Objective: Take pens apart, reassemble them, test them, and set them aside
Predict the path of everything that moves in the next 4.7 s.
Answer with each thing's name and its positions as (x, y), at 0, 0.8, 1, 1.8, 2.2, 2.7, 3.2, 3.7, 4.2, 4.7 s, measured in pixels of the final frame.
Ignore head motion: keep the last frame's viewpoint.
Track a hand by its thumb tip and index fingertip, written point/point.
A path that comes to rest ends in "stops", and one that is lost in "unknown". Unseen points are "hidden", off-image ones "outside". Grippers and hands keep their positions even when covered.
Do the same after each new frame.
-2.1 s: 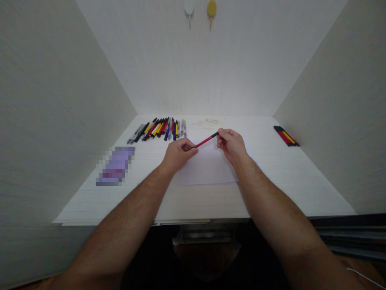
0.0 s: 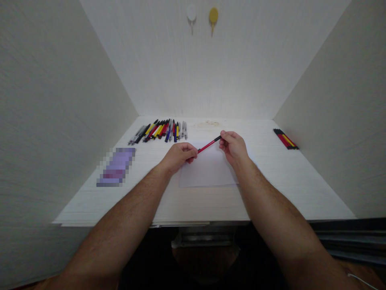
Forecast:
black pen grip section: (218, 139) (217, 136) (218, 138) (218, 136) (217, 136) (220, 136) (219, 134) (219, 133) (222, 132) (226, 129)
right hand: (220, 131)/(224, 136) (220, 131)/(221, 133) (218, 132)/(223, 138) (220, 136)/(221, 130) (219, 134)/(220, 130) (215, 137)/(218, 135) (216, 140)/(216, 129) (214, 138)/(216, 133) (215, 134)/(214, 136) (220, 130)/(219, 132)

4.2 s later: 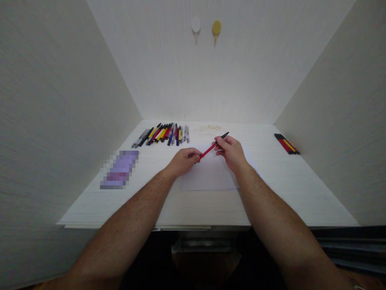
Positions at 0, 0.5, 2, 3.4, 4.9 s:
red pen barrel: (204, 154) (204, 154) (202, 153) (195, 153) hidden
black pen grip section: (224, 137) (228, 134) (236, 131) (223, 137) (222, 139)
thin ink refill: hidden (216, 143) (221, 140) (214, 148) (201, 143)
left hand: (200, 157)/(202, 159) (199, 158)/(201, 160) (200, 160)/(199, 158) (196, 159)/(192, 159) (199, 152)/(197, 154)
right hand: (217, 138)/(216, 140) (222, 135)/(220, 137) (229, 131)/(228, 133) (217, 139)/(217, 141) (217, 140)/(217, 143)

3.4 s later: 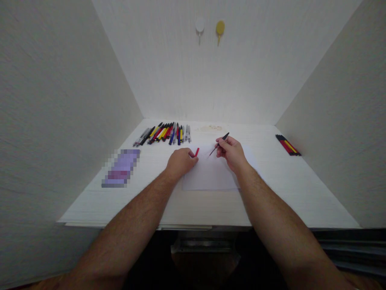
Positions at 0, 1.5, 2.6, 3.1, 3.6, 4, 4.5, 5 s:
black pen grip section: (225, 137) (223, 139) hidden hidden (198, 157) stops
thin ink refill: (215, 148) (203, 143) (205, 144) (209, 149) (200, 143) (204, 145) (215, 149) (216, 161)
small metal spring: hidden (207, 134) (210, 136) (218, 142) (209, 156) (203, 162) stops
left hand: (197, 159)/(193, 159) (200, 152)/(198, 154) (203, 154)/(201, 154) (204, 158)/(201, 159) (199, 152)/(197, 154) (201, 154)/(200, 156) (196, 151)/(195, 153) (186, 150)/(187, 152)
right hand: (218, 139)/(218, 141) (219, 140)/(218, 143) (214, 143)/(213, 142) (222, 138)/(222, 141) (209, 154)/(213, 159) (209, 151)/(211, 156) (214, 144)/(214, 149) (225, 146)/(224, 149)

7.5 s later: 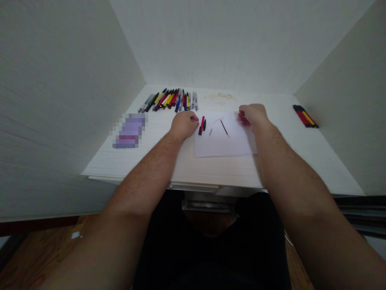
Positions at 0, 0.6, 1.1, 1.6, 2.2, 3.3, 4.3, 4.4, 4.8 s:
red pen barrel: (201, 126) (202, 125) (202, 125) (202, 122) (200, 121) (199, 121) (203, 110) (203, 111) (205, 115)
thin ink refill: (224, 127) (224, 127) (224, 127) (224, 127) (223, 126) (224, 123) (239, 103) (238, 102) (235, 100)
left hand: (197, 124)/(198, 122) (201, 124)/(199, 124) (203, 123)/(200, 124) (201, 124)/(199, 125) (201, 124)/(197, 124) (196, 126)/(194, 126) (204, 115)/(204, 116) (204, 116)/(204, 118) (205, 120)/(205, 123)
right hand: (239, 110)/(240, 111) (233, 113)/(233, 116) (233, 113)/(233, 117) (232, 115)/(231, 119) (223, 125)/(225, 126) (227, 125)/(229, 127) (235, 104)/(238, 104) (237, 101)/(238, 104) (239, 98)/(240, 103)

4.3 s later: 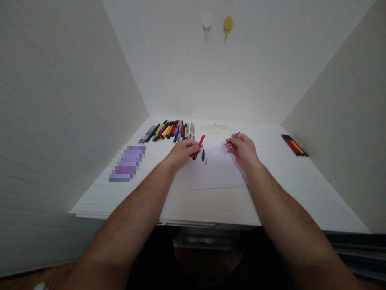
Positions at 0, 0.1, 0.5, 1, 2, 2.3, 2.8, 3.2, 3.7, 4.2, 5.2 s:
red pen barrel: (200, 145) (200, 146) (202, 150) (203, 152) (206, 154) stops
thin ink refill: (232, 139) (232, 138) (228, 138) (222, 141) (216, 147) (216, 147) (216, 147) (216, 147) (216, 149) (216, 148) (217, 146)
left hand: (201, 148)/(202, 148) (201, 149)/(201, 150) (202, 152)/(202, 155) (203, 154)/(203, 157) (205, 156)/(205, 159) (205, 156)/(205, 158) (204, 155)/(204, 158) (204, 156)/(205, 159) (204, 156)/(204, 159) (204, 157)/(204, 159) (207, 155)/(207, 160)
right hand: (230, 138)/(233, 137) (231, 135)/(233, 138) (232, 134)/(234, 137) (228, 137)/(229, 139) (218, 144)/(221, 144) (218, 145)/(220, 145) (218, 145)/(220, 146) (218, 145)/(221, 145) (218, 147)/(219, 147) (218, 146)/(219, 147) (213, 150)/(213, 148)

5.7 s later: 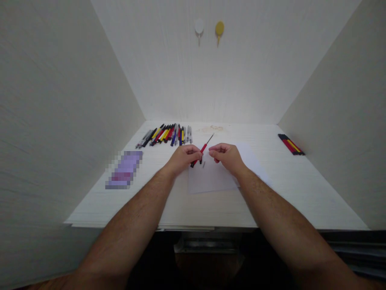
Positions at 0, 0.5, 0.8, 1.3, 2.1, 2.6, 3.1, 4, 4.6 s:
thin ink refill: (210, 139) (202, 136) (202, 135) (203, 136) (204, 137) (204, 137) (205, 137) (210, 140) (214, 146)
small metal spring: (204, 164) (204, 164) (204, 166) (207, 165) hidden hidden hidden (222, 142) (223, 141)
right hand: (209, 153)/(209, 153) (207, 167)/(203, 167) (208, 167)/(204, 165) (210, 166)/(207, 166) (210, 163)/(210, 164) (211, 159)/(209, 160) (214, 154)/(209, 154) (224, 141)/(226, 138) (226, 138)/(229, 137)

